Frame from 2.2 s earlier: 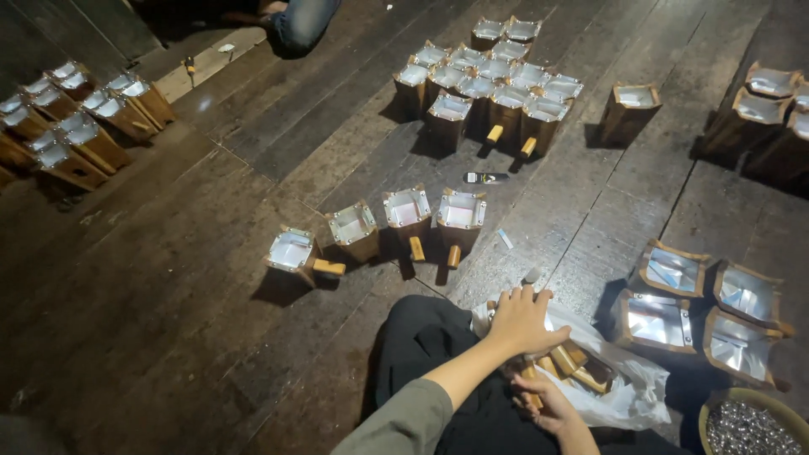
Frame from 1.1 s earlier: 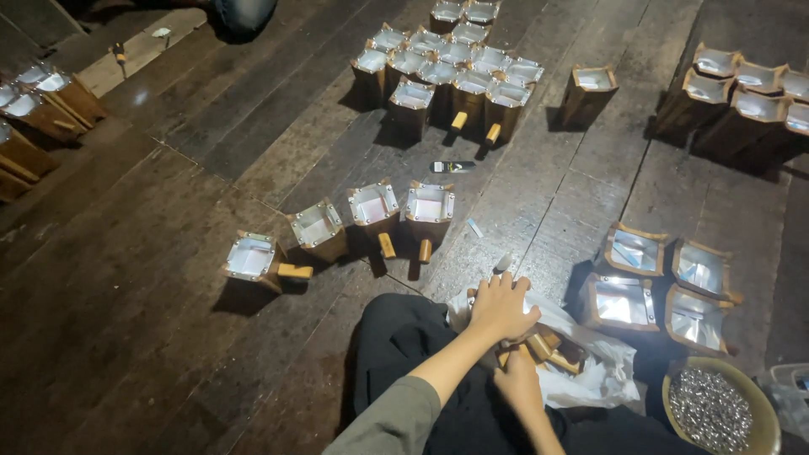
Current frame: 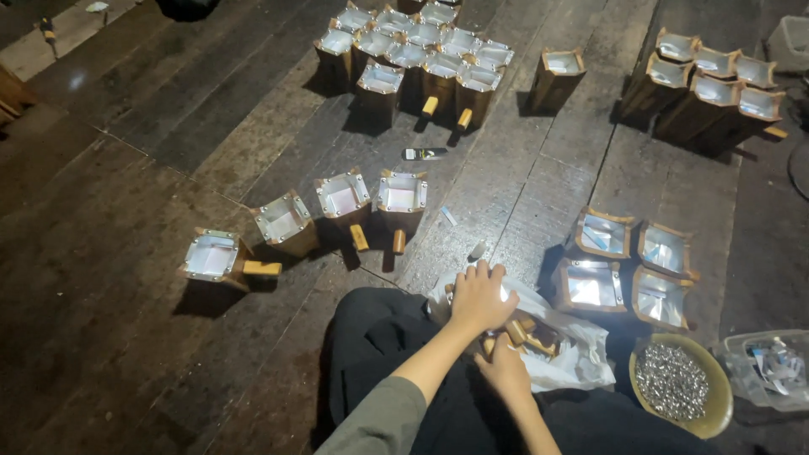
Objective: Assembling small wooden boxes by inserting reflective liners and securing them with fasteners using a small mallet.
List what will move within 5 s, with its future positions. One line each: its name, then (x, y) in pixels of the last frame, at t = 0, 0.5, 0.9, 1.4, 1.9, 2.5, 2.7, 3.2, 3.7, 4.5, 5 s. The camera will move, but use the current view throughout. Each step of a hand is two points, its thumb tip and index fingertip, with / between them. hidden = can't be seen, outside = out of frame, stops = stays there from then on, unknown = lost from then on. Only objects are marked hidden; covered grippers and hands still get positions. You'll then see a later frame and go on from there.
wooden handle: (489, 346) (498, 364) (488, 346) (492, 348) hidden hidden hidden hidden hidden hidden hidden
left hand: (511, 295)/(497, 271) (524, 296)/(511, 272) (522, 293)/(511, 273) (519, 295)/(508, 277) (520, 299)/(513, 283) (520, 302)/(513, 285) (521, 301)/(514, 285) (519, 301)/(510, 277) (520, 299)/(509, 277) (519, 298)/(508, 276) (519, 299)/(511, 282)
right hand: (478, 358)/(499, 345) (488, 350)/(494, 359) (482, 355)/(490, 348) (483, 355)/(498, 347) (476, 354)/(485, 356) (472, 354)/(480, 359) (479, 355)/(481, 349) (479, 365)/(491, 362) (487, 357)/(487, 353) (480, 360)/(495, 359) (482, 359)/(487, 352)

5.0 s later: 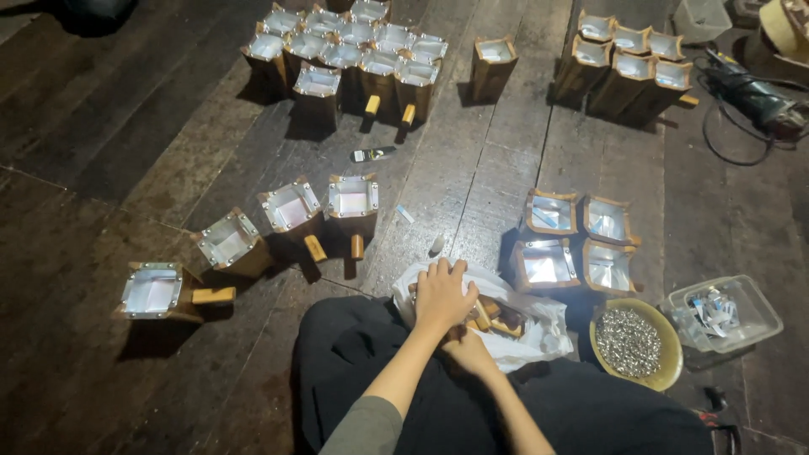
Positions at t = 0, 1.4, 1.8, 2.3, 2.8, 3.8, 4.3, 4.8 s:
wooden box with metal liner: (434, 305) (435, 304) (434, 307) (436, 306) (434, 305) (431, 315) (423, 313) (413, 299)
left hand: (472, 285)/(463, 270) (471, 283)/(460, 265) (471, 286)/(463, 272) (472, 286)/(462, 267) (471, 285)/(460, 267) (469, 291)/(458, 274) (454, 304)/(445, 286) (386, 281)/(394, 253)
right hand: (445, 348)/(449, 341) (448, 354)/(458, 346) (443, 349)/(458, 356) (455, 349)/(453, 341) (442, 359)/(454, 353) (449, 351)/(450, 352) unknown

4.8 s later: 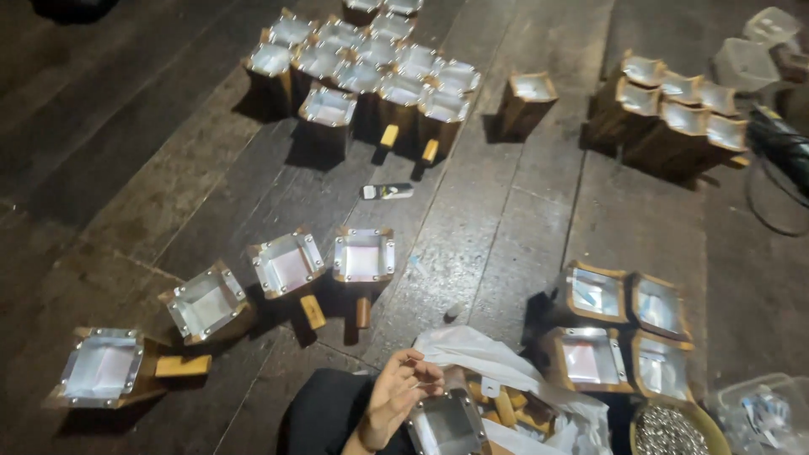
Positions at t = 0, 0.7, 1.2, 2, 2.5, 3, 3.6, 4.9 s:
wooden box with metal liner: (447, 423) (485, 411) outside outside outside outside outside outside
left hand: (414, 396)/(422, 352) (455, 425)/(465, 379) outside outside outside outside outside outside
right hand: outside/(368, 416) outside outside outside outside outside outside outside

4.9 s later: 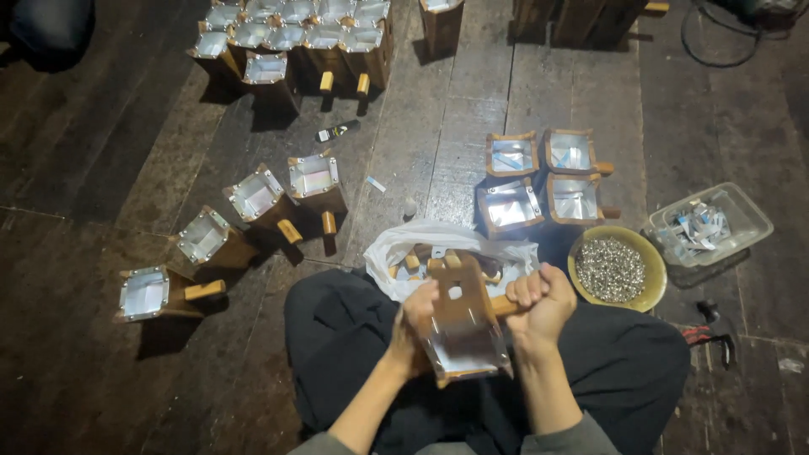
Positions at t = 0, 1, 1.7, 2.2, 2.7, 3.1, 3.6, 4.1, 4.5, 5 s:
wooden box with metal liner: (461, 321) (464, 307) (419, 295) (173, 384) (169, 361) (177, 353) stops
wooden handle: (507, 305) (505, 294) (482, 285) (165, 337) hidden hidden hidden (193, 317) stops
wooden box with metal liner: (212, 240) (212, 240) (212, 240) (212, 240) (212, 240) (212, 240) (227, 245) (304, 308) (328, 319) (328, 315)
wooden handle: hidden hidden hidden hidden hidden hidden hidden hidden (475, 271) (416, 299)
left hand: (457, 350)/(437, 300) (471, 337)/(463, 319) (441, 337)/(409, 299) (185, 360)/(157, 408) (195, 334)/(169, 398) (212, 304)/(156, 325) (246, 255)/(235, 245) (303, 318)/(290, 303) (370, 320)/(355, 317) (366, 299)/(350, 304)
right hand: (548, 266)/(553, 290) (545, 265)/(554, 291) (518, 264)/(511, 267) (479, 264)/(482, 257) (431, 306)/(434, 296) (475, 284)/(475, 265) (465, 283)/(471, 259) (467, 276)/(480, 261) (472, 273)/(480, 266) (435, 305)/(434, 297)

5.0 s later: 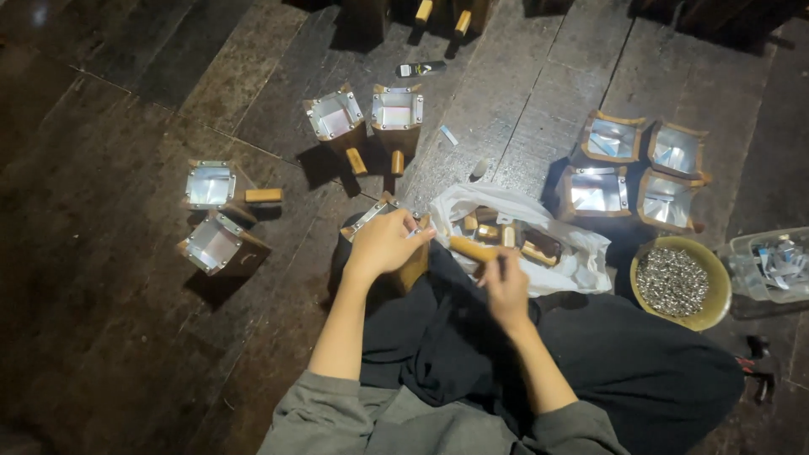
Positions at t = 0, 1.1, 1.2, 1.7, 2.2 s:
wooden handle: (473, 249) (431, 268) (431, 268) (435, 269) (440, 270)
left hand: (434, 234)/(411, 235) (416, 216)/(399, 222) (416, 215)/(400, 221) (434, 225)/(417, 228) (425, 230)/(408, 232)
right hand: (492, 260)/(491, 252) (439, 289)/(445, 280) (439, 289)/(445, 277) (432, 279)/(437, 260) (436, 272)/(440, 261)

